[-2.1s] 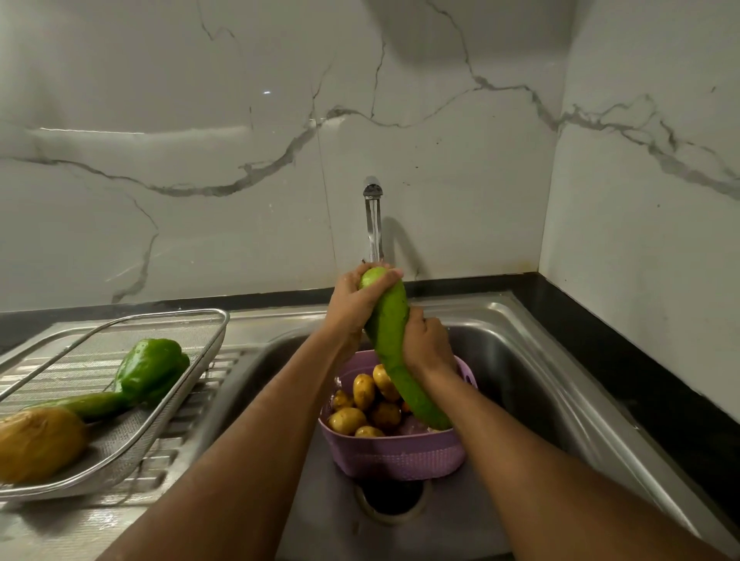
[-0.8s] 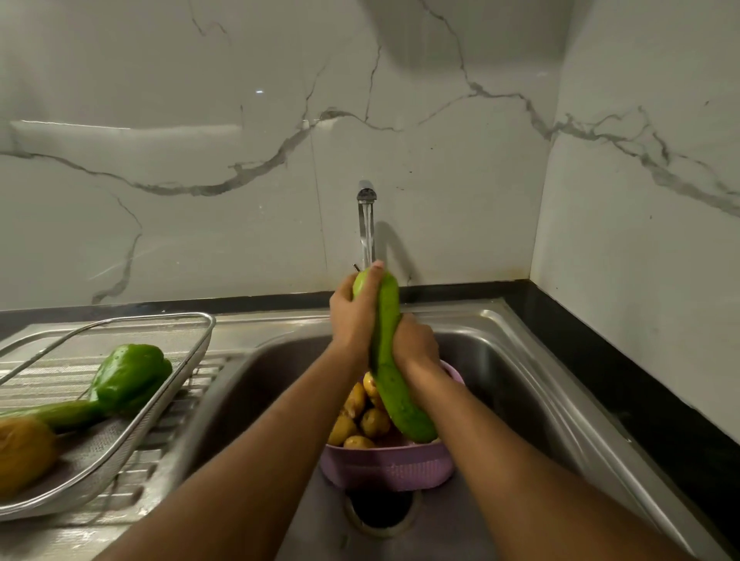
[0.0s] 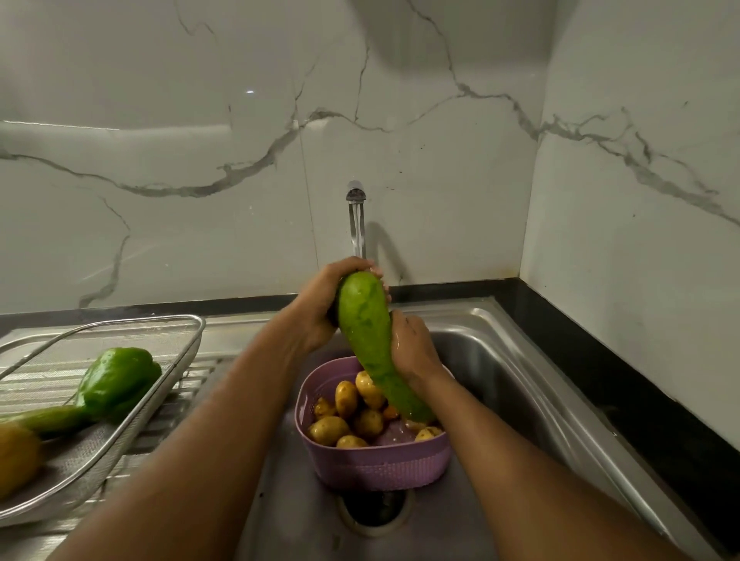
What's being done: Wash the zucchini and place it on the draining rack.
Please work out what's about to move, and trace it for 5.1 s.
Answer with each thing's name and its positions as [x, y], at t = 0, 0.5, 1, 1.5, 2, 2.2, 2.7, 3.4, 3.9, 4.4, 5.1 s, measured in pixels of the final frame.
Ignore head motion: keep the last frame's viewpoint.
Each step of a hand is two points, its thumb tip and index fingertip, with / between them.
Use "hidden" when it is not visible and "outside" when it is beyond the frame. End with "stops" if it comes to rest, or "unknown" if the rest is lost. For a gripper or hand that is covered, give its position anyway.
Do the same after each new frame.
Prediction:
long green zucchini: [375, 348] [381, 354] [363, 351] [358, 344] [358, 341] [358, 343] [371, 359] [366, 359] [366, 358] [367, 356] [368, 362]
left hand: [377, 265]/[385, 281] [369, 295]/[363, 288] [360, 329]/[331, 295] [353, 320]/[326, 291] [355, 318]/[326, 290] [361, 324]/[329, 293] [373, 320]/[349, 303] [364, 318]/[342, 306] [354, 313]/[338, 304] [360, 317]/[344, 307] [331, 302]/[332, 287]
right hand: [397, 310]/[381, 332] [409, 313]/[393, 335] [376, 276]/[366, 278] [366, 274]/[351, 288] [374, 289]/[349, 310] [371, 280]/[352, 302] [378, 294]/[359, 309] [379, 294]/[361, 315] [373, 296]/[356, 321] [370, 282]/[347, 301] [371, 318]/[353, 336]

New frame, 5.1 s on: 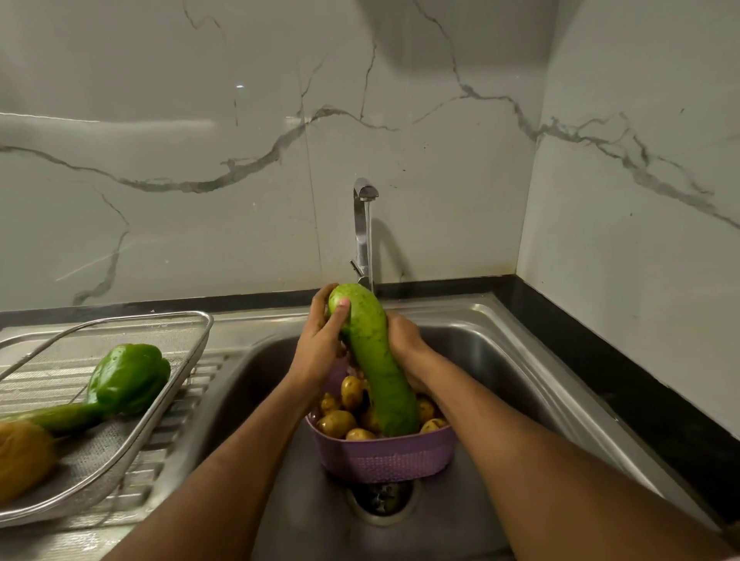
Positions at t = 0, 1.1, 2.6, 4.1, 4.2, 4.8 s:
left hand: [342, 297]/[341, 283] [364, 311]/[348, 297] [362, 309]/[345, 299] [371, 314]/[346, 292] [371, 310]/[346, 292] [372, 307]/[341, 293]
right hand: [377, 313]/[359, 331] [388, 300]/[373, 323] [379, 279]/[359, 308] [373, 278]/[351, 293] [381, 286]/[360, 301] [382, 294]/[363, 313]

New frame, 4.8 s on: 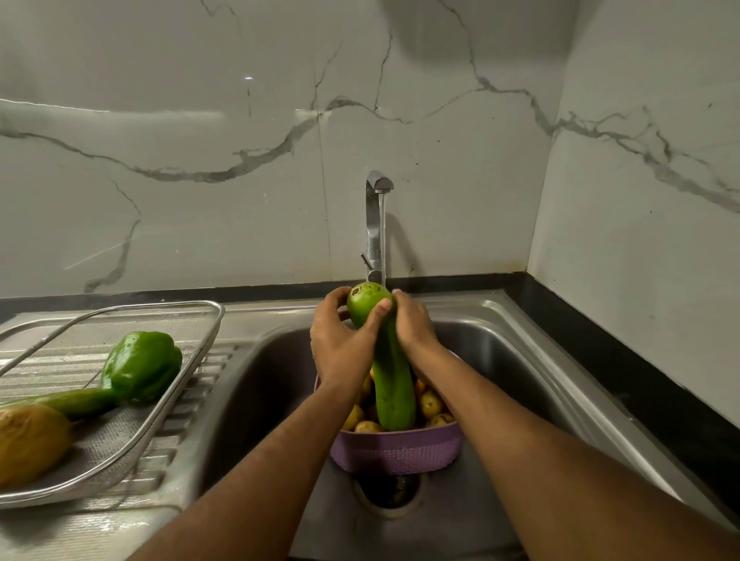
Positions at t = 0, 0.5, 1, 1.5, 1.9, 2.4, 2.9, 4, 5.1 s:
long green zucchini: [388, 355] [389, 353] [378, 333] [378, 336] [377, 329] [380, 332] [371, 318] [370, 316] [363, 307]
left hand: [384, 300]/[353, 285] [376, 294]/[350, 276] [333, 286]/[316, 271] [376, 290]/[336, 276] [353, 286]/[323, 272] [355, 296]/[333, 269] [375, 287]/[336, 293] [369, 301]/[365, 300] [351, 296]/[354, 288]
right hand: [393, 288]/[374, 306] [394, 276]/[371, 292] [398, 298]/[385, 331] [397, 277]/[382, 316] [396, 295]/[376, 328] [397, 296]/[378, 317] [388, 289]/[376, 310] [383, 281]/[372, 302] [379, 283]/[368, 309]

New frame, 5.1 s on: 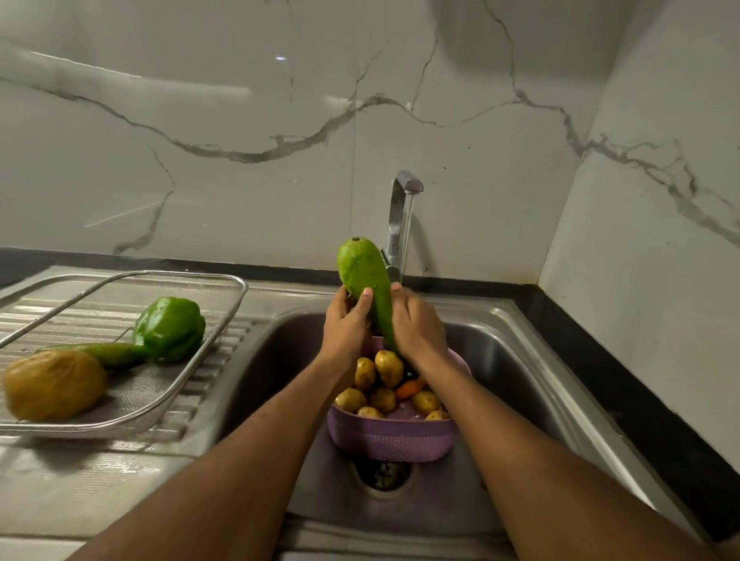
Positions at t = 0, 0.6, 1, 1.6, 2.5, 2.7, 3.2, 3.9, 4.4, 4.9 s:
long green zucchini: [379, 301] [388, 301] [386, 300] [394, 313] [404, 338] [402, 340] [393, 339] [399, 341] [398, 337] [365, 323]
left hand: [370, 289]/[373, 281] [379, 280]/[379, 281] [369, 277]/[373, 276] [382, 284]/[382, 278] [438, 272]/[423, 261] [431, 267]/[424, 272] [426, 263]/[411, 257] [432, 265]/[434, 256] [427, 294]/[387, 261] [345, 289]/[303, 294]
right hand: [398, 280]/[383, 303] [408, 279]/[395, 309] [414, 289]/[403, 314] [413, 283]/[391, 309] [430, 315]/[424, 316] [423, 305]/[405, 314] [419, 308]/[400, 321] [410, 304]/[390, 319] [425, 298]/[405, 317] [431, 306]/[418, 327]

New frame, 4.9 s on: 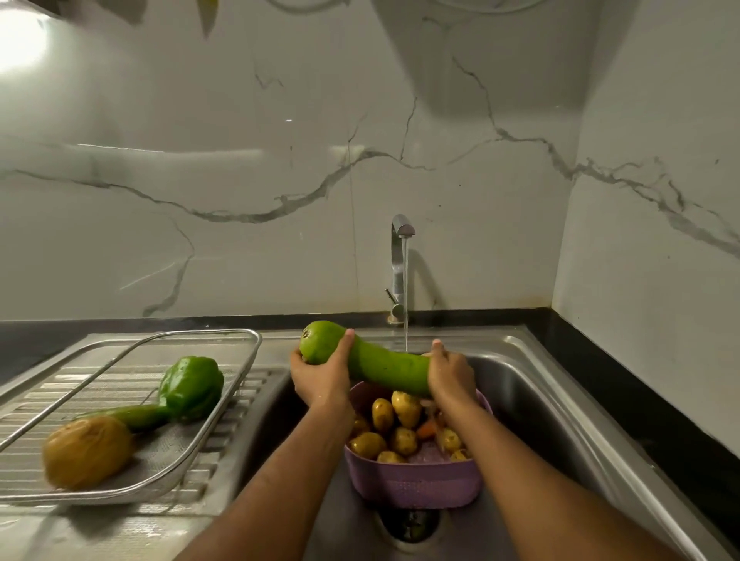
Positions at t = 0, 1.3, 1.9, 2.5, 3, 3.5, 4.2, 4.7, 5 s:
long green zucchini: [376, 363] [419, 384] [421, 381] [426, 386] [417, 391] [423, 387] [428, 379] [425, 390] [425, 386]
left hand: [352, 333]/[312, 341] [417, 369]/[415, 352] [418, 368]/[414, 353] [451, 328]/[422, 310] [429, 313]/[433, 319] [412, 307]/[423, 324] [417, 286]/[432, 295] [443, 333]/[433, 332] [406, 297]/[417, 317]
right hand: [440, 340]/[431, 362] [387, 339]/[413, 311] [409, 376]/[395, 371] [407, 413]/[402, 387] [408, 431]/[393, 407] [408, 411]/[404, 406] [416, 366]/[414, 369] [414, 431]/[406, 407] [402, 408]/[404, 390]

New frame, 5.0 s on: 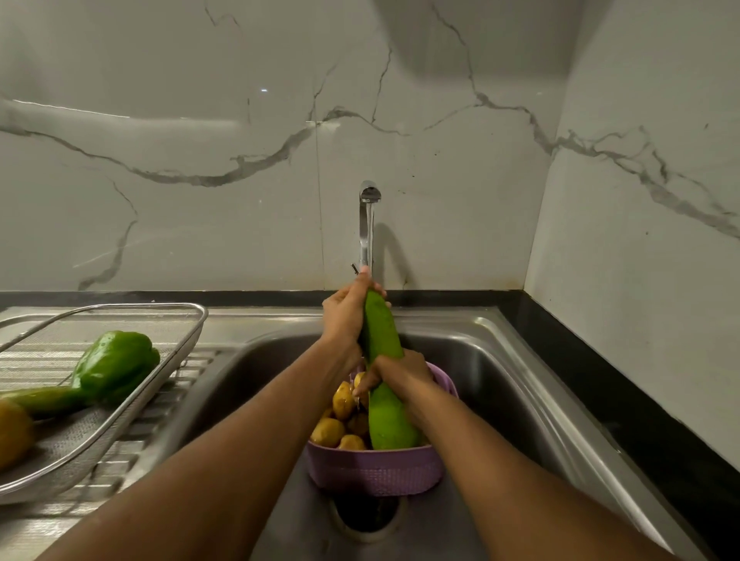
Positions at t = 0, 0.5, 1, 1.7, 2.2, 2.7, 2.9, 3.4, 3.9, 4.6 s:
left hand: [369, 271]/[381, 293] [367, 293]/[384, 289] [358, 291]/[378, 289] [366, 289]/[380, 294] [362, 293]/[381, 291] [359, 290]/[377, 294] [356, 296]/[374, 297] [354, 290]/[372, 300] [366, 293]/[384, 297] [360, 297]/[377, 294]

